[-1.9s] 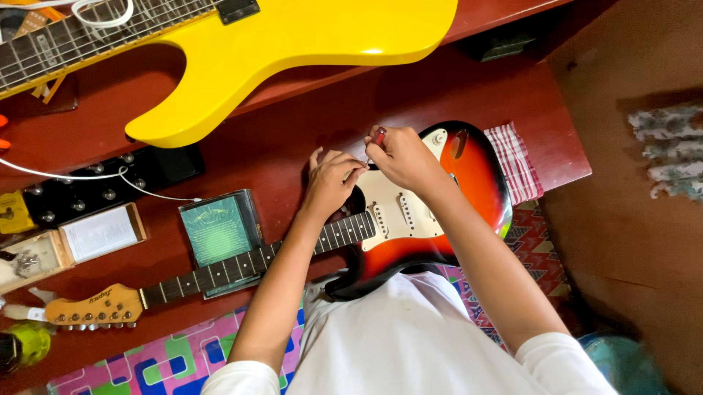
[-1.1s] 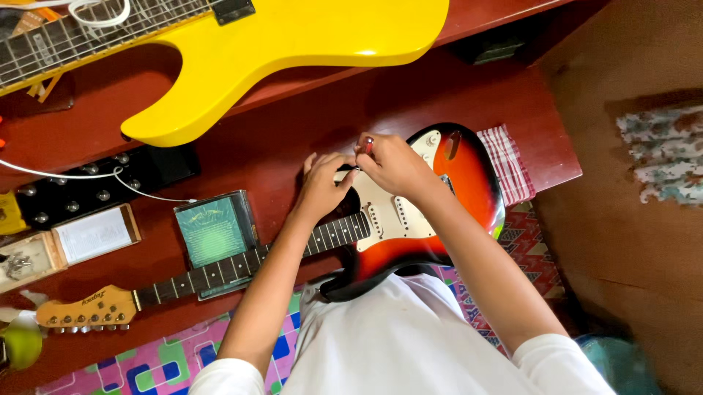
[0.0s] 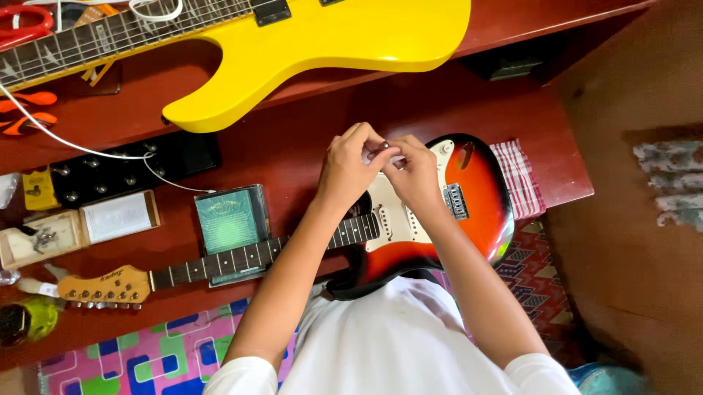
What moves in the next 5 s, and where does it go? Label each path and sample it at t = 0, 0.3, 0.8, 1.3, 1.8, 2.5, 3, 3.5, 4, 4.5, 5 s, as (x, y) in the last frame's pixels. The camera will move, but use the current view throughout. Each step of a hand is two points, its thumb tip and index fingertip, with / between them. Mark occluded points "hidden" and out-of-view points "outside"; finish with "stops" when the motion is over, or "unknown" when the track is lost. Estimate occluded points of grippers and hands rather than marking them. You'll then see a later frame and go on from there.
red-handled screwdriver: (382, 148) (379, 151) (384, 153) (378, 150) (383, 147) (390, 161) (383, 154) (378, 153) (382, 140) (387, 139) (379, 145)
left hand: (393, 153)/(384, 141) (389, 154)/(384, 146) (396, 159)/(392, 137) (388, 152)/(389, 134) (388, 149)/(401, 133) (399, 170)/(390, 151) (392, 159)/(398, 142) (388, 156)/(384, 146) (395, 141)/(385, 138) (395, 141)/(398, 126) (390, 151)/(385, 131)
right hand: (381, 157)/(380, 145) (375, 162)/(382, 152) (379, 159)/(381, 148) (376, 153)/(381, 136) (382, 151)/(396, 137) (378, 165)/(380, 158) (382, 164)/(391, 139) (377, 169)/(378, 149) (380, 157)/(385, 138) (380, 153)/(388, 138) (374, 154)/(378, 135)

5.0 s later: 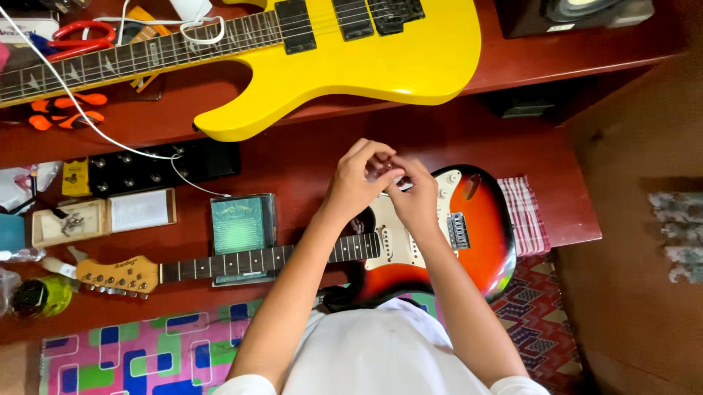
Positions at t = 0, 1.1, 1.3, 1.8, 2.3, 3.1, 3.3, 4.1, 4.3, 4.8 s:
red-handled screwdriver: (388, 167) (388, 168) (387, 166) (394, 173) (393, 165) (397, 183) (401, 182) (237, 267) (108, 286) (8, 284)
left hand: (397, 173)/(394, 154) (400, 174)/(394, 153) (396, 172)/(391, 161) (400, 177)/(391, 164) (398, 178)/(386, 164) (381, 200)/(380, 196) (381, 192)/(378, 191) (226, 269)/(234, 265) (112, 293)/(120, 287) outside
right hand: (382, 175)/(388, 158) (386, 179)/(387, 162) (392, 182)/(392, 164) (381, 181)/(387, 169) (393, 175)/(391, 156) (409, 188)/(407, 195) (414, 188)/(409, 185) (226, 278)/(230, 277) (101, 301)/(99, 294) (1, 291)/(14, 284)

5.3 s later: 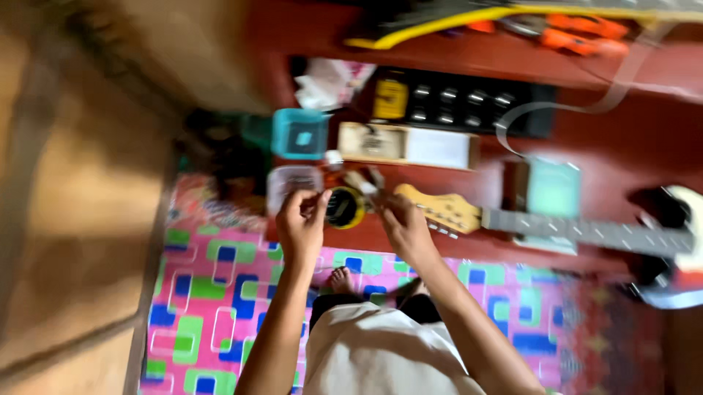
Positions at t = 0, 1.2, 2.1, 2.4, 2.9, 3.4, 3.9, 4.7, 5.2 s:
red-handled screwdriver: (379, 202) outside outside outside outside outside outside outside outside
left hand: (329, 194)/(320, 196) (661, 190)/(657, 190) (662, 193)/(662, 191) (668, 192)/(667, 192) (672, 194)/(666, 194) outside outside outside outside
right hand: (380, 206)/(371, 204) outside outside outside outside outside outside outside outside

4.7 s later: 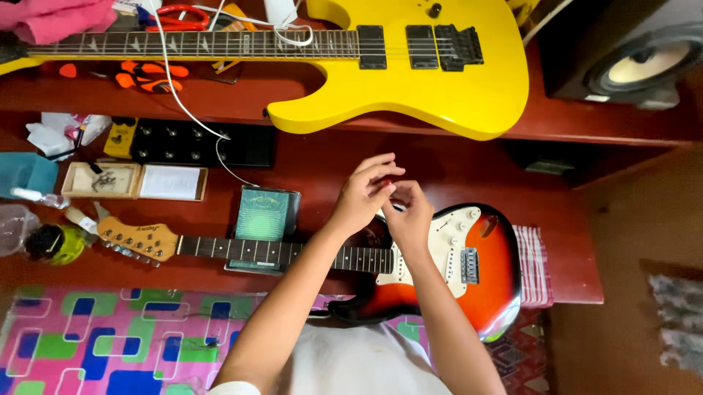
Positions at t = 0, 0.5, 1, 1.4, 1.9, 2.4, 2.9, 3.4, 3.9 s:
red-handled screwdriver: (386, 184) (394, 190) (390, 187) (392, 184) (402, 199) (385, 181) (384, 184) (384, 184) (389, 188)
left hand: (393, 188)/(401, 171) (397, 195)/(404, 185) (396, 193)/(391, 182) (393, 192)/(393, 181) (356, 141)/(353, 173) (393, 186)/(392, 177) (391, 187)/(386, 178) (392, 192)/(390, 180) (393, 195)/(401, 181)
right hand: (384, 193)/(392, 187) (382, 197)/(391, 188) (384, 198)/(388, 187) (385, 198)/(391, 187) (392, 197)/(408, 184) (380, 192)/(392, 183) (381, 192)/(388, 187) stops

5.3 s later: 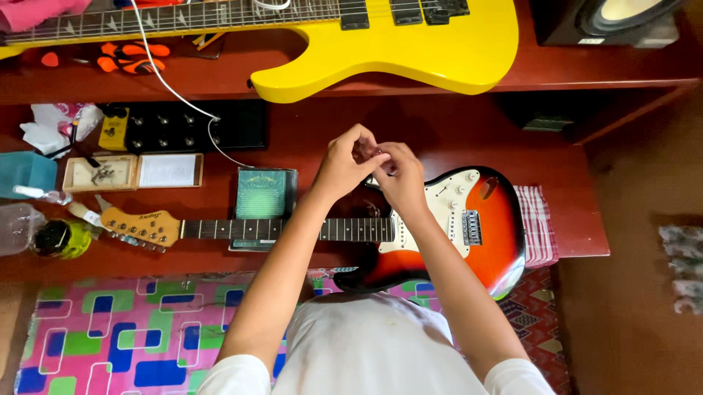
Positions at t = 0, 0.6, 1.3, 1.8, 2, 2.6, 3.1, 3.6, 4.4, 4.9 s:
red-handled screwdriver: (377, 153) (382, 156) (397, 163) (403, 164) (417, 162) (328, 225) (171, 249) (35, 252) (13, 300) (143, 365)
left hand: (383, 160)/(377, 146) (379, 155)/(385, 136) (369, 185)/(372, 180) (371, 185)/(374, 182) (377, 188)/(376, 183) (321, 231)/(323, 227) (92, 241)/(92, 240) (27, 242)/(29, 239) (8, 222)/(14, 223) (109, 344)/(96, 348)
right hand: (373, 161)/(374, 151) (381, 160)/(380, 146) (397, 159)/(401, 153) (407, 158)/(410, 150) (421, 158)/(426, 147) (325, 228)/(322, 224) (167, 259)/(165, 254) (15, 246)/(19, 245) (2, 286)/(29, 267) (159, 338)/(147, 340)

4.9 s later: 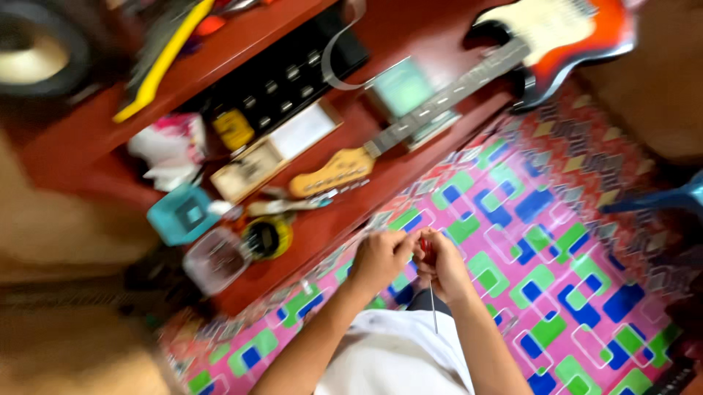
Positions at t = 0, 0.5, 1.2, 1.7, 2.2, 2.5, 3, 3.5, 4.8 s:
red-handled screwdriver: (427, 263) (572, 211) (651, 23) (617, 8) (560, 18) (553, 28) (549, 27) (553, 24) (565, 11)
left hand: (419, 236)/(402, 256) (563, 190)/(558, 196) (583, 73)/(591, 58) (563, 48)/(562, 45) (519, 72)/(520, 64) (520, 74)/(520, 68) (517, 74)/(516, 73) (524, 69)/(523, 66) outside
right hand: (421, 237)/(411, 247) (560, 181)/(549, 182) (657, 16)/(653, 14) (612, 12)/(604, 7) (557, 14)/(557, 29) (549, 22)/(548, 39) (546, 23)/(546, 40) (549, 21)/(552, 38) (553, 32)/(557, 23)

